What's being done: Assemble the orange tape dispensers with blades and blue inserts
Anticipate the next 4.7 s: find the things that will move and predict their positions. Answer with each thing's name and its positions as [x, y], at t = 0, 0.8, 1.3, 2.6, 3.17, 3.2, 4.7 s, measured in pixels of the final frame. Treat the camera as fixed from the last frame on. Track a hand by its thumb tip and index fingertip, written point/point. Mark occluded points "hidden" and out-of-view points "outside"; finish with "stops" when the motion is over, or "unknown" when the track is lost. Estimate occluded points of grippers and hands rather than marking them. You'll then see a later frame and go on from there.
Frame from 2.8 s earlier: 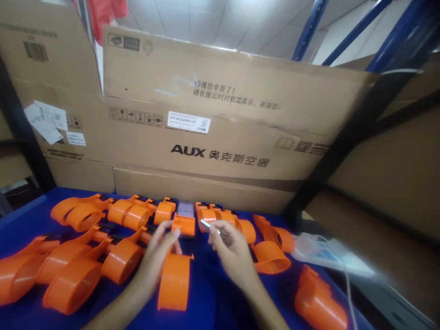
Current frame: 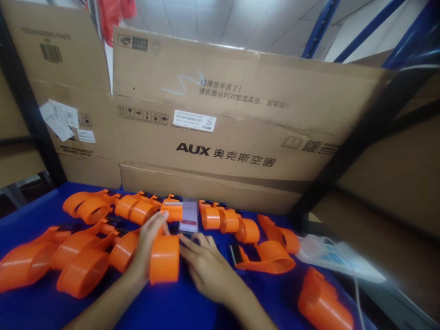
orange tape dispenser: [166, 249] [177, 261] [188, 277] [185, 279] stops
silver metal blade: [173, 204] [183, 211] [193, 221] [192, 225] stops
black blade holder clip: hidden [207, 222] [198, 229] [192, 231] stops
small blue plastic insert: hidden hidden hidden hidden [213, 234] [213, 233] [201, 242]
left hand: [166, 213]/[163, 229] [180, 221]/[180, 225] [195, 239]/[194, 227] [196, 236]/[196, 231] [194, 236]/[193, 231] [194, 236]/[193, 230] [194, 238]/[196, 236]
right hand: [193, 261]/[174, 242] [211, 231]/[208, 218] [206, 236]/[201, 223] [222, 249]/[219, 239] [210, 236]/[209, 229] [209, 233]/[210, 226] [202, 244]/[206, 251]

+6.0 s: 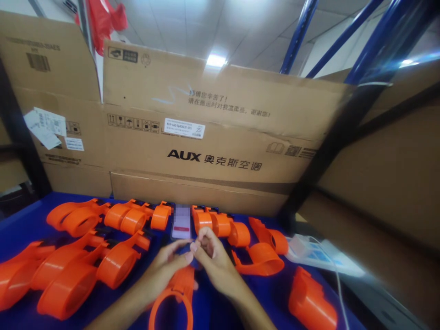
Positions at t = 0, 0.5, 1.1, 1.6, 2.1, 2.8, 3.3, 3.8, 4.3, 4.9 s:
orange tape dispenser: [175, 295] [172, 294] [172, 295] [173, 293] [172, 283] [173, 286] [180, 272] [194, 264] [193, 261] [182, 237]
small blue plastic insert: [186, 248] [181, 246] [181, 243] [181, 241] [175, 235] [176, 237] [173, 230] [175, 233] [175, 236] hidden
left hand: [193, 251]/[197, 242] [187, 245]/[186, 233] [186, 242]/[185, 237] [185, 239]/[186, 233] [178, 233]/[178, 228] [179, 235]/[183, 227] [176, 231]/[180, 224] [178, 235]/[177, 227] [174, 234]/[174, 220] [176, 240]/[172, 219]
right hand: [192, 243]/[199, 243] [208, 235]/[205, 247] [215, 294]/[209, 287] [199, 247]/[198, 246] [200, 255]/[202, 263] [203, 231]/[197, 229] [200, 234]/[196, 223] [198, 240]/[196, 226] [196, 244]/[195, 227] [189, 258]/[194, 228]

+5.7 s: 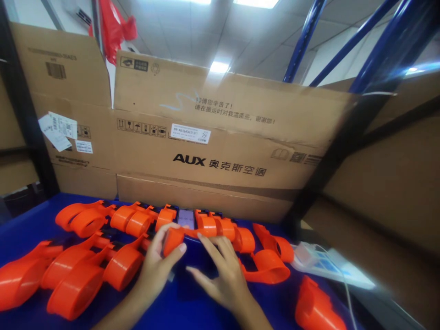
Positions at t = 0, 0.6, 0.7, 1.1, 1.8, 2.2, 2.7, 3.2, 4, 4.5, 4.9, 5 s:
orange tape dispenser: [184, 243] [201, 289] [199, 280] [193, 249] [269, 221] [267, 230] [261, 235] [259, 241] stops
orange tape dispenser: [276, 245] [276, 245] [276, 245] [276, 245] hidden hidden hidden [278, 240] [281, 224] [204, 252] hidden hidden
black blade holder clip: hidden [175, 244] [171, 235] [165, 227] hidden hidden hidden hidden hidden hidden hidden hidden
translucent blue plastic guard: [195, 252] [193, 249] [189, 244] [182, 238] [254, 203] [255, 215] hidden hidden hidden hidden hidden hidden
left hand: [184, 243]/[178, 225] [183, 245]/[182, 233] [180, 235]/[178, 229] [171, 227]/[177, 230] [177, 233]/[183, 233] [181, 237]/[186, 240] [182, 237]/[186, 243] [183, 237]/[186, 244] [183, 238]/[186, 244] [188, 241]/[190, 234] unknown
right hand: [194, 265]/[200, 232] [206, 247]/[200, 267] [211, 242]/[198, 247] [201, 269]/[203, 242] [266, 221]/[276, 216] [266, 221]/[273, 222] [261, 225]/[266, 227] [272, 236]/[273, 230] [280, 234]/[276, 229] [225, 256]/[228, 254] [195, 262]/[191, 254] [189, 273]/[184, 260]

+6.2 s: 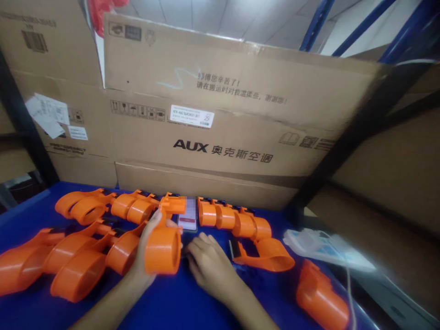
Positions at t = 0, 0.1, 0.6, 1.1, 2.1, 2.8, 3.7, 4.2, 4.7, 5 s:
orange tape dispenser: [164, 241] [167, 242] [178, 255] [182, 269] [183, 270] [186, 266] hidden hidden [172, 255] [192, 274]
silver metal blade: hidden hidden [210, 223] [214, 222] [214, 224] [204, 217] hidden hidden [178, 206] [185, 213]
black blade holder clip: hidden hidden hidden hidden hidden hidden hidden hidden [195, 242] [209, 223]
left hand: [164, 212]/[170, 226] [166, 214]/[173, 225] [181, 222]/[181, 224] [185, 226]/[183, 228] [187, 227]/[188, 222] [184, 224]/[186, 225] unknown
right hand: [191, 255]/[188, 257] [195, 250]/[191, 252] [216, 226]/[213, 221] [216, 224]/[216, 219] [214, 226]/[214, 233] [218, 225]/[213, 218] [188, 262]/[183, 257] [172, 305]/[164, 282] [197, 246]/[202, 247] [216, 226]/[217, 216]

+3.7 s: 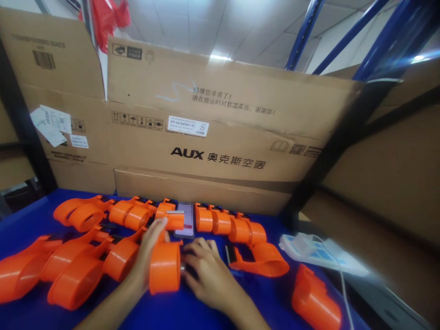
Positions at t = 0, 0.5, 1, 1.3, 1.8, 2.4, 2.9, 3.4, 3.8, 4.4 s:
orange tape dispenser: hidden hidden [169, 259] [188, 279] [189, 282] [183, 283] [168, 271] [172, 286] stops
silver metal blade: hidden hidden [175, 211] [182, 218] [193, 228] [187, 229] [175, 219] [184, 228] stops
black blade holder clip: hidden hidden [191, 247] [205, 227] [197, 234] [187, 236] [174, 224] [183, 234] stops
right hand: [184, 267]/[179, 262] [168, 310]/[161, 287] [193, 250]/[198, 252] [211, 230]/[212, 221] [201, 237]/[201, 228] [207, 234]/[202, 229] [199, 254]/[197, 255] [251, 267]/[261, 281] [243, 305]/[244, 292] [211, 278]/[209, 262]

